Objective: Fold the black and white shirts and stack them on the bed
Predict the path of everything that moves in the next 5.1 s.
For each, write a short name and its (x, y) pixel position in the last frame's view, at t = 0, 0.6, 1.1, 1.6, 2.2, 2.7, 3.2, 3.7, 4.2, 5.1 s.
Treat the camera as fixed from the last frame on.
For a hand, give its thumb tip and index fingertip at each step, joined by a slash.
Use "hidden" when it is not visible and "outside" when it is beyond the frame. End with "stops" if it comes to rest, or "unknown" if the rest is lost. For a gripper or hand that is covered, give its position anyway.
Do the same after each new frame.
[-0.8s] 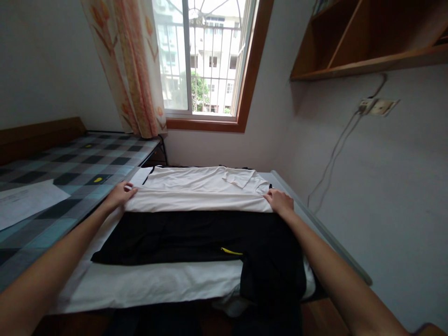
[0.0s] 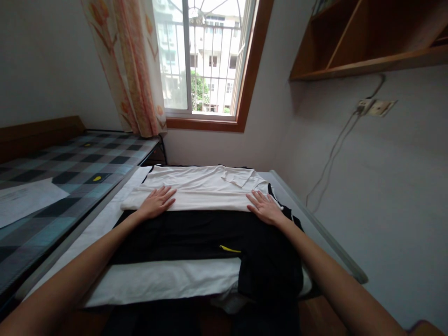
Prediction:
left hand: (174, 201)/(176, 191) (158, 196)/(156, 187) (161, 198)/(161, 189) (161, 198)/(162, 190) (156, 173)/(159, 170) (159, 171)/(161, 172) (151, 164)/(152, 164) (140, 188)/(143, 188) unknown
right hand: (246, 206)/(246, 195) (251, 204)/(251, 194) (266, 201)/(266, 196) (266, 201)/(266, 196) (262, 185)/(261, 186) (250, 172)/(247, 168) (257, 168)/(254, 168) (266, 188)/(264, 187) (267, 193)/(265, 194) (239, 191)/(240, 192)

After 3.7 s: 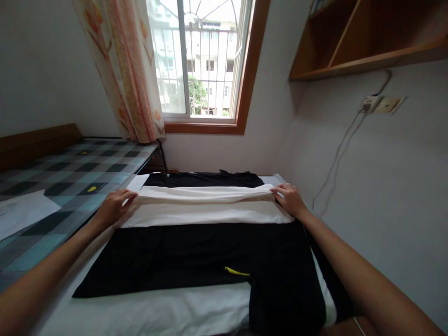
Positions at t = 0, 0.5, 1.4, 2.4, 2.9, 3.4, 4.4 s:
right hand: (272, 195)/(269, 193) (273, 201)/(271, 201) (243, 200)/(244, 201) (253, 194)/(257, 189) (267, 188)/(268, 185) (261, 196)/(262, 193) (261, 197)/(261, 194)

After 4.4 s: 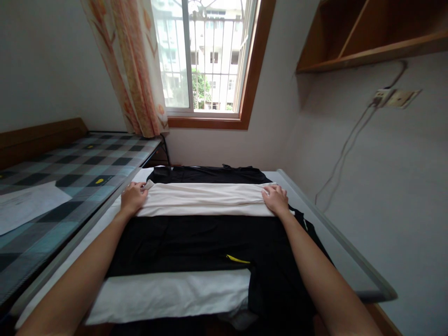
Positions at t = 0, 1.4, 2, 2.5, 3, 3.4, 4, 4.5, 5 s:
white T-shirt: (208, 199) (207, 198) (214, 199) (220, 199) (229, 198) stops
right hand: (263, 191)/(264, 188) (263, 191)/(264, 188) (263, 191)/(264, 188) (263, 191)/(264, 189) (263, 191)/(264, 188) (263, 190)/(264, 188) (257, 189)/(257, 185) (271, 192)/(278, 196) (269, 193)/(276, 196)

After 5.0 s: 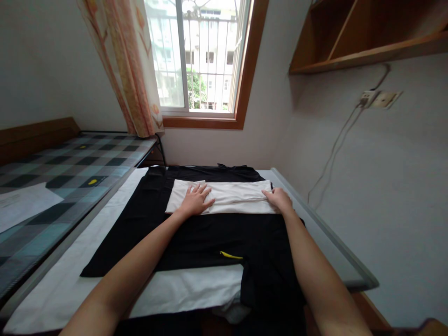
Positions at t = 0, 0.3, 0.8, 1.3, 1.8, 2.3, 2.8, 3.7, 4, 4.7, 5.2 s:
white T-shirt: (223, 197) (222, 197) (224, 197) (207, 196) stops
right hand: (262, 191)/(269, 194) (264, 188)/(267, 187) (266, 187)/(265, 177) (221, 181)/(218, 173) (224, 180)/(222, 176) (218, 175)/(218, 175) (219, 174)/(218, 173) (224, 194)/(223, 188) (224, 194)/(223, 189) (236, 187)/(240, 194) (237, 191)/(238, 189)

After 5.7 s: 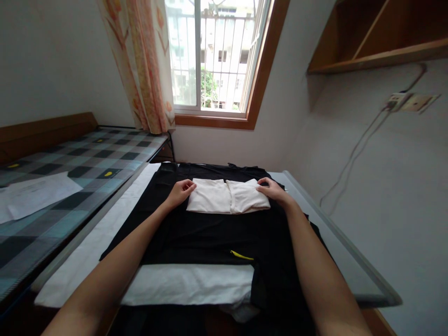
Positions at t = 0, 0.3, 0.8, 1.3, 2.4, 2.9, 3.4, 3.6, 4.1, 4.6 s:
white T-shirt: (227, 196) (211, 192) (205, 194) (205, 195) (206, 194) (206, 194) (203, 176) (220, 146) (216, 189) (215, 188)
left hand: (197, 185)/(195, 188) (195, 175)/(204, 181) (197, 189)/(190, 176) (201, 193)/(203, 185) (191, 188)/(190, 188) (197, 189)/(193, 190) (197, 170)/(193, 150) (209, 161)/(215, 143) (213, 198)/(214, 185) (206, 204)/(210, 189)
right hand: (257, 188)/(258, 184) (225, 175)/(223, 167) (209, 203)/(206, 188) (209, 199)/(206, 189) (221, 191)/(219, 188) (222, 190)/(220, 188) (236, 181)/(234, 182) (247, 177)/(243, 175) (222, 191)/(222, 179) (214, 200)/(214, 184)

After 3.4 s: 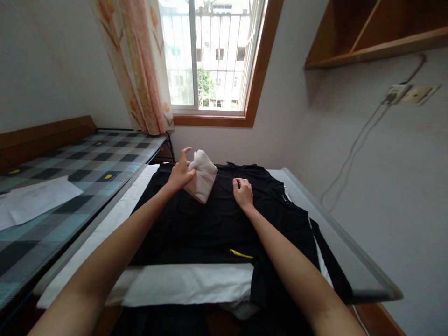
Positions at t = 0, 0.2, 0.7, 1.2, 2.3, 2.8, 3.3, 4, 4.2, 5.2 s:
white T-shirt: (201, 175) (216, 145) (215, 188) (213, 188) (213, 188) (213, 188) (212, 187) (281, 138) (287, 159) (290, 174)
left hand: (195, 170)/(190, 150) (206, 161)/(212, 142) (211, 198)/(212, 184) (205, 204)/(209, 189) (200, 199)/(198, 186) (176, 191)/(176, 186) (176, 185)/(177, 180) (185, 193)/(185, 188) stops
right hand: (235, 180)/(233, 181) (245, 175)/(242, 173) (221, 190)/(220, 178) (213, 200)/(212, 183) (211, 203)/(207, 190) (212, 199)/(210, 189) (214, 201)/(209, 191) (286, 142)/(289, 142) (292, 166)/(287, 161) (269, 181)/(267, 175)

